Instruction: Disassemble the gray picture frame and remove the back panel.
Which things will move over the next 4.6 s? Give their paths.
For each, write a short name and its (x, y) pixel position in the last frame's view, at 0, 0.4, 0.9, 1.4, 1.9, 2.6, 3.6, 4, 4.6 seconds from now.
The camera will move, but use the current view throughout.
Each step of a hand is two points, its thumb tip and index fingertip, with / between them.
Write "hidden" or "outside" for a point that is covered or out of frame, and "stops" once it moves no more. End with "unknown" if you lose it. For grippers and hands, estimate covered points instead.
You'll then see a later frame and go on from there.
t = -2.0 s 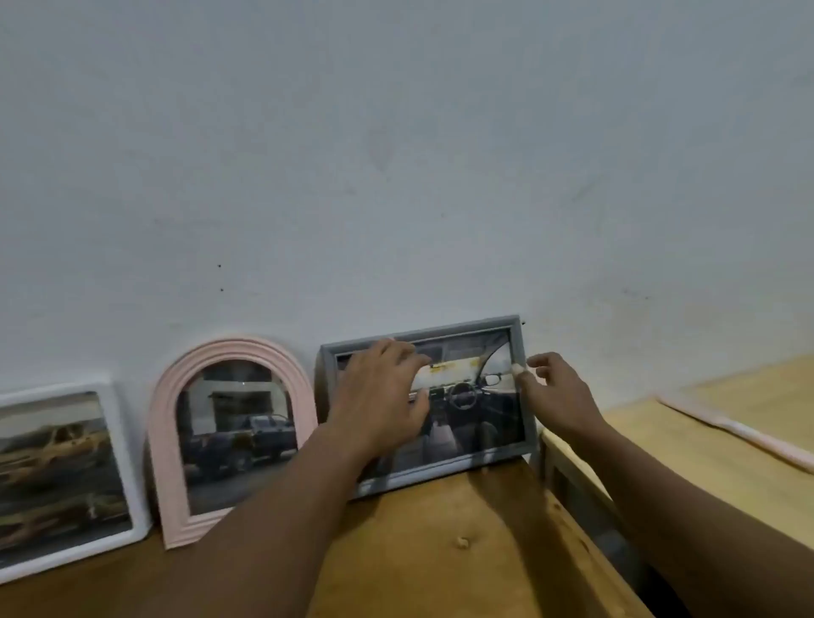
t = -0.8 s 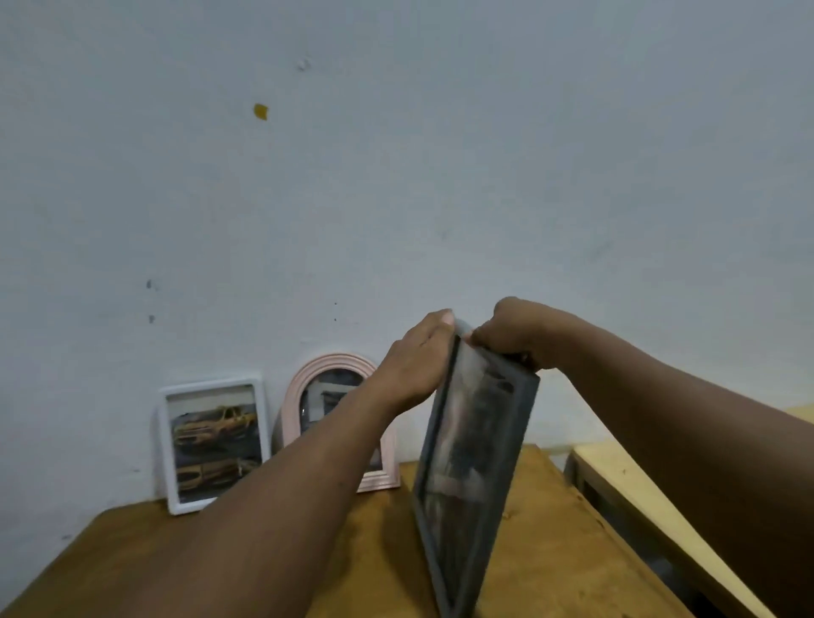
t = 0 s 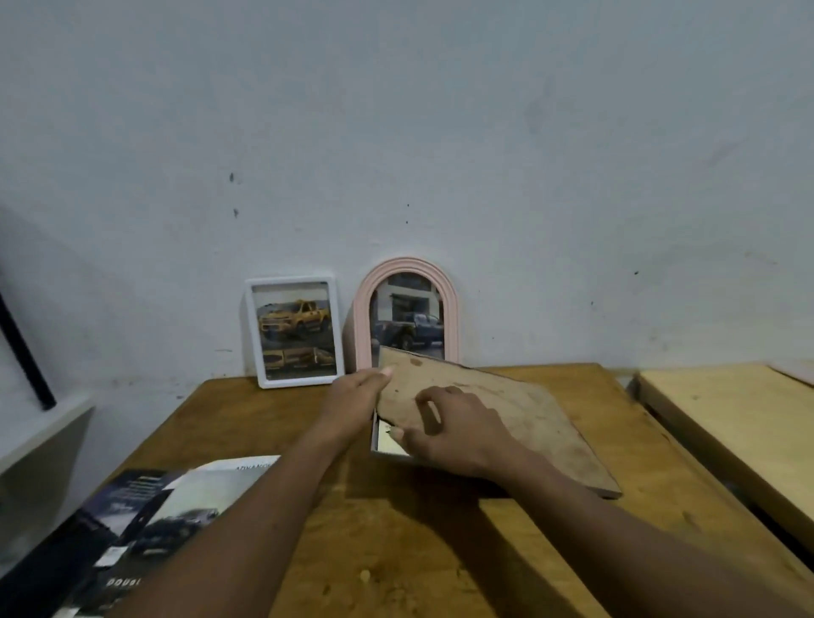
gray picture frame: (490, 436) (514, 454) (506, 444) (504, 442) (485, 437) (508, 495) (508, 495) (508, 495) (394, 462)
brown cardboard back panel: (499, 418) (524, 447) (525, 448) (531, 445) (487, 377) (491, 413) (491, 593) (469, 592) (469, 592)
purple car brochure page: hidden hidden hidden hidden (491, 445) (491, 445) (491, 445) (490, 444) (403, 444)
left hand: (390, 368)/(397, 376) (408, 400)/(405, 385) (398, 400)/(408, 400) (403, 407)/(418, 409) (400, 393)/(416, 400) (380, 389)/(365, 346) (409, 492)/(386, 457) (427, 447)/(416, 426) (355, 453)/(337, 431)
right hand: (391, 431)/(415, 401) (414, 461)/(432, 450) (413, 460)/(433, 443) (425, 457)/(421, 435) (451, 391)/(440, 373) (547, 386)/(570, 365) (568, 484)/(577, 472) (542, 449)/(581, 429) (465, 432)/(455, 398)

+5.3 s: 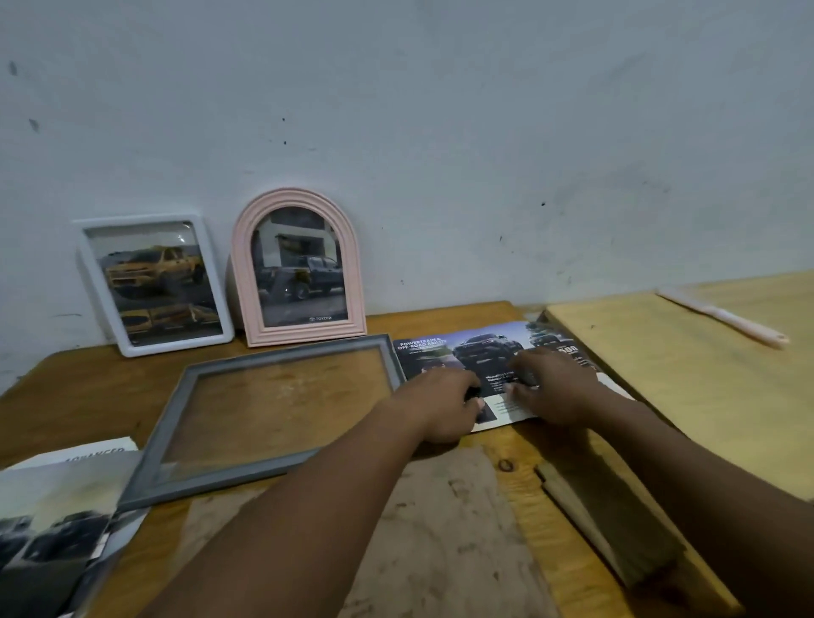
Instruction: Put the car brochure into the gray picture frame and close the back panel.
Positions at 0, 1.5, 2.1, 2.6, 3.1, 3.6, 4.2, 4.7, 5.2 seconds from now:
Hilux Travo car brochure page: outside outside outside outside (110, 586) (94, 588) (164, 450) (299, 412) (301, 405)
stack of Double Cab brochures: (57, 529) (32, 578) outside (18, 593) outside outside outside outside outside
left hand: (481, 398)/(476, 383) outside (199, 433)/(199, 400) (88, 491)/(69, 445) (18, 558)/outside outside (47, 523)/outside (230, 442)/(220, 411) (238, 418)/(228, 410)
right hand: (502, 388)/(506, 370) (43, 490)/(43, 461) (236, 424)/(234, 399) (118, 473)/(120, 440) (61, 516)/(72, 456) (49, 512)/(33, 484) (141, 379)/(102, 357) (300, 374)/(304, 352) (333, 387)/(350, 373)

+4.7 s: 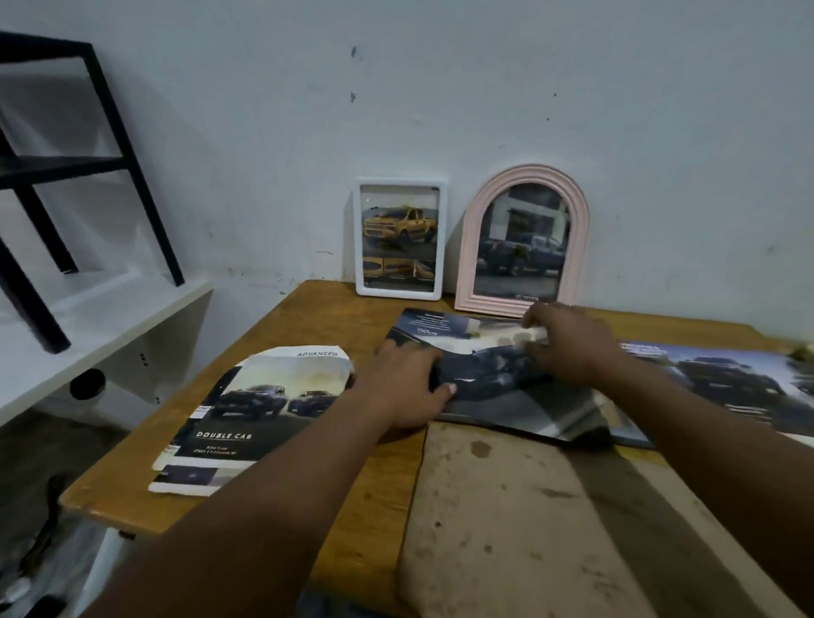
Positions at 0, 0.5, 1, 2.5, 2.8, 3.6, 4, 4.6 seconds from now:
brown cardboard back panel: (566, 529) (566, 529) (566, 529) (594, 549) (576, 551) (524, 387) (511, 349) (503, 369)
Hilux Travo car brochure page: (502, 378) (507, 372) (511, 373) (524, 401) (524, 401) hidden hidden hidden
left hand: (455, 386)/(443, 357) (460, 367)/(447, 358) (461, 355)/(444, 354) (503, 478)/(460, 444) (506, 495)/(442, 445) (473, 365)/(437, 322) (460, 328)/(436, 294) (458, 343)/(429, 305)
right hand: (518, 344)/(522, 325) (547, 365)/(558, 356) (552, 358)/(560, 347) (728, 524)/(766, 494) (711, 535)/(744, 514) (624, 371)/(630, 350) (585, 336)/(590, 318) (580, 355)/(591, 346)

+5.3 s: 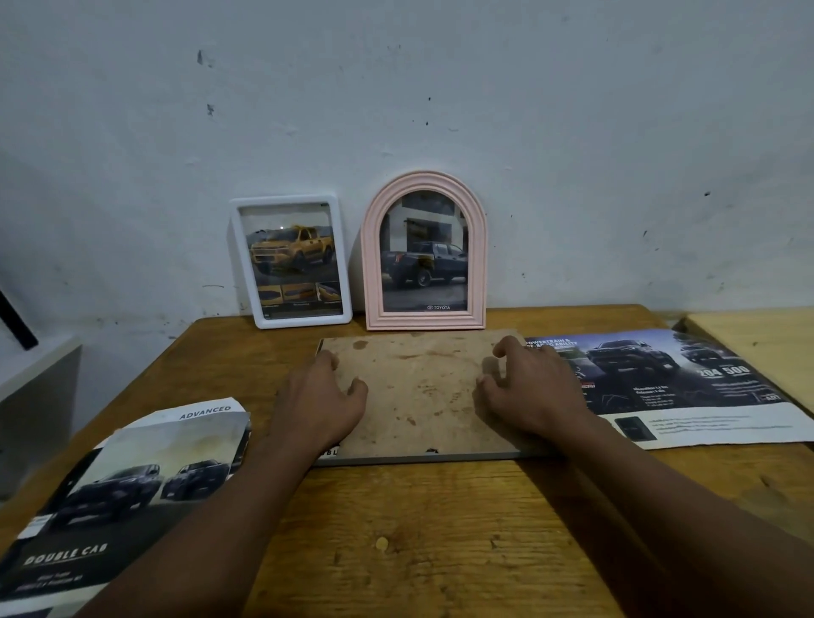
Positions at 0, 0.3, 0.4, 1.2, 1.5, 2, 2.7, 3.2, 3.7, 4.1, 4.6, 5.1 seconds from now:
gray picture frame: (430, 420) (430, 420) (430, 420) (430, 420) (430, 420) (430, 420) (430, 420) (430, 420) (431, 411) (439, 393) (607, 319) (410, 349)
brown cardboard back panel: (426, 395) (424, 394) (424, 394) (423, 394) (428, 397) (427, 400) (427, 399) (429, 398) (429, 395) (439, 376) (541, 313) hidden
left hand: (360, 375)/(336, 357) (359, 370)/(329, 349) (360, 371)/(331, 351) (371, 372)/(336, 357) (386, 364)/(362, 330) (394, 369)/(367, 332) (406, 367)/(397, 317) (399, 365)/(381, 316) (355, 362)/(334, 338) (371, 369)/(354, 331) (496, 171)/(500, 194) (321, 178)/(321, 178)
right hand: (480, 372)/(496, 350) (477, 368)/(494, 350) (471, 368)/(488, 351) (475, 364)/(503, 350) (461, 351)/(469, 318) (459, 355)/(469, 341) (450, 362)/(445, 326) (506, 315)/(508, 303) (505, 352)/(526, 338) (528, 301)/(535, 291) (586, 62)/(581, 83) (439, 284)/(456, 269)

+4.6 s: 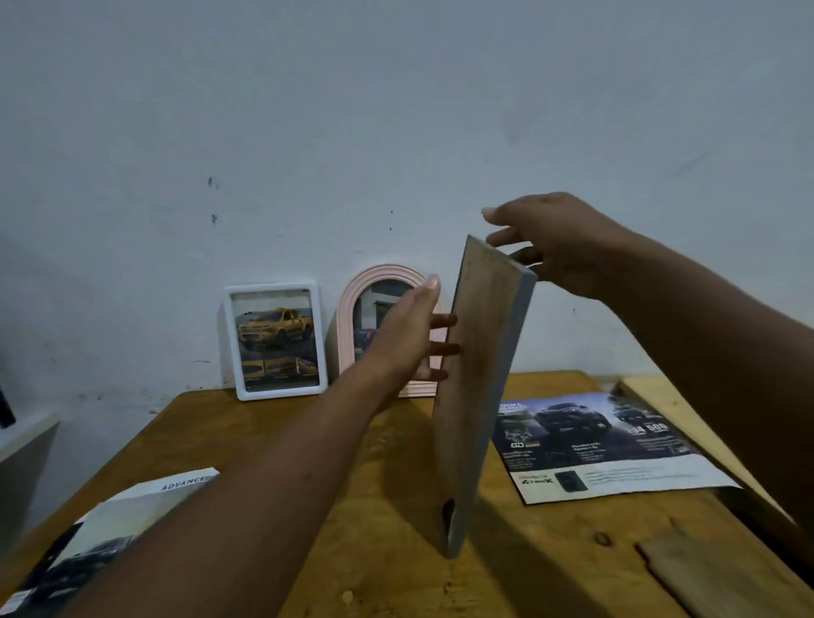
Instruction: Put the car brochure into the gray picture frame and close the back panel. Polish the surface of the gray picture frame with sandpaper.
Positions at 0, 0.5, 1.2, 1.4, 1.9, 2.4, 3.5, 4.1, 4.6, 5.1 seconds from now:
gray picture frame: (490, 389) (367, 411) (382, 486) (392, 496) (392, 496) (392, 496) (397, 473) stops
Hilux Travo car brochure page: hidden (364, 406) (381, 486) (393, 497) (393, 497) (393, 497) (416, 464) (416, 464) (422, 462) (381, 477)
folded brown sandpaper: (712, 576) (712, 576) (712, 576) (712, 576) outside (591, 539) (311, 471) (316, 459) (341, 459) (364, 435)
left hand: (433, 279)/(441, 291) (305, 287)/(304, 283) (309, 479)/(290, 438) (359, 471)/(347, 426) (571, 522)/(553, 466) (514, 473)/(501, 425) (294, 448)/(277, 394) (303, 446)/(293, 399) (306, 445)/(298, 407) (312, 445)/(305, 405)
right hand: (483, 216)/(488, 222) (396, 361)/(411, 347) (444, 464)/(459, 428) (454, 467)/(463, 439) (631, 546)/(628, 522) (563, 469)/(548, 456) (314, 464)/(299, 426) (321, 456)/(313, 422) (343, 454)/(341, 426) (381, 460)/(363, 422)

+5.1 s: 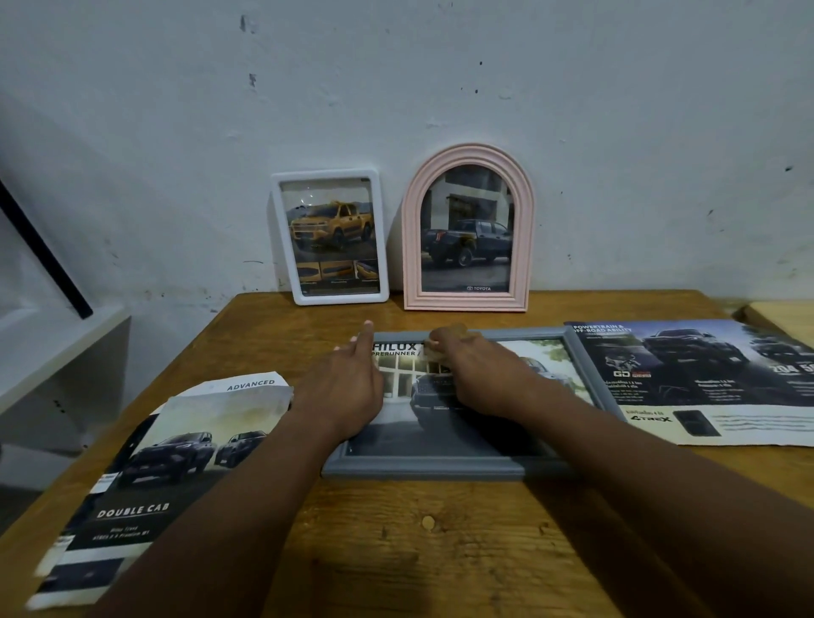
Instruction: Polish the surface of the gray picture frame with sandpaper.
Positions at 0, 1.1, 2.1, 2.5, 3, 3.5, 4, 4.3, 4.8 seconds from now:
gray picture frame: (477, 400) (482, 402) (490, 406) (488, 405) (486, 410) (489, 410) (481, 408) (491, 411) (492, 411)
Hilux Travo car brochure page: (458, 398) (491, 397) (497, 401) (487, 392) (481, 403) (488, 400) (476, 402) (488, 405) (479, 406)
folded brown sandpaper: (435, 350) (382, 371) (438, 373) (407, 408) (399, 424) (389, 442) (560, 432) (626, 371) (583, 365)
left hand: (377, 357)/(368, 314) (359, 352)/(349, 314) (371, 342)/(359, 326) (371, 343)/(358, 327) (378, 345)/(362, 332) (371, 345)/(359, 332) (388, 357)/(372, 332) (427, 360)/(404, 327) (549, 395)/(524, 354)
right hand: (454, 378)/(434, 336) (395, 381)/(383, 342) (421, 401)/(427, 376) (433, 425)/(406, 403) (559, 421)/(552, 404) (415, 467)/(388, 436) (593, 469)/(572, 447) (643, 329)/(637, 327) (602, 371)/(586, 342)

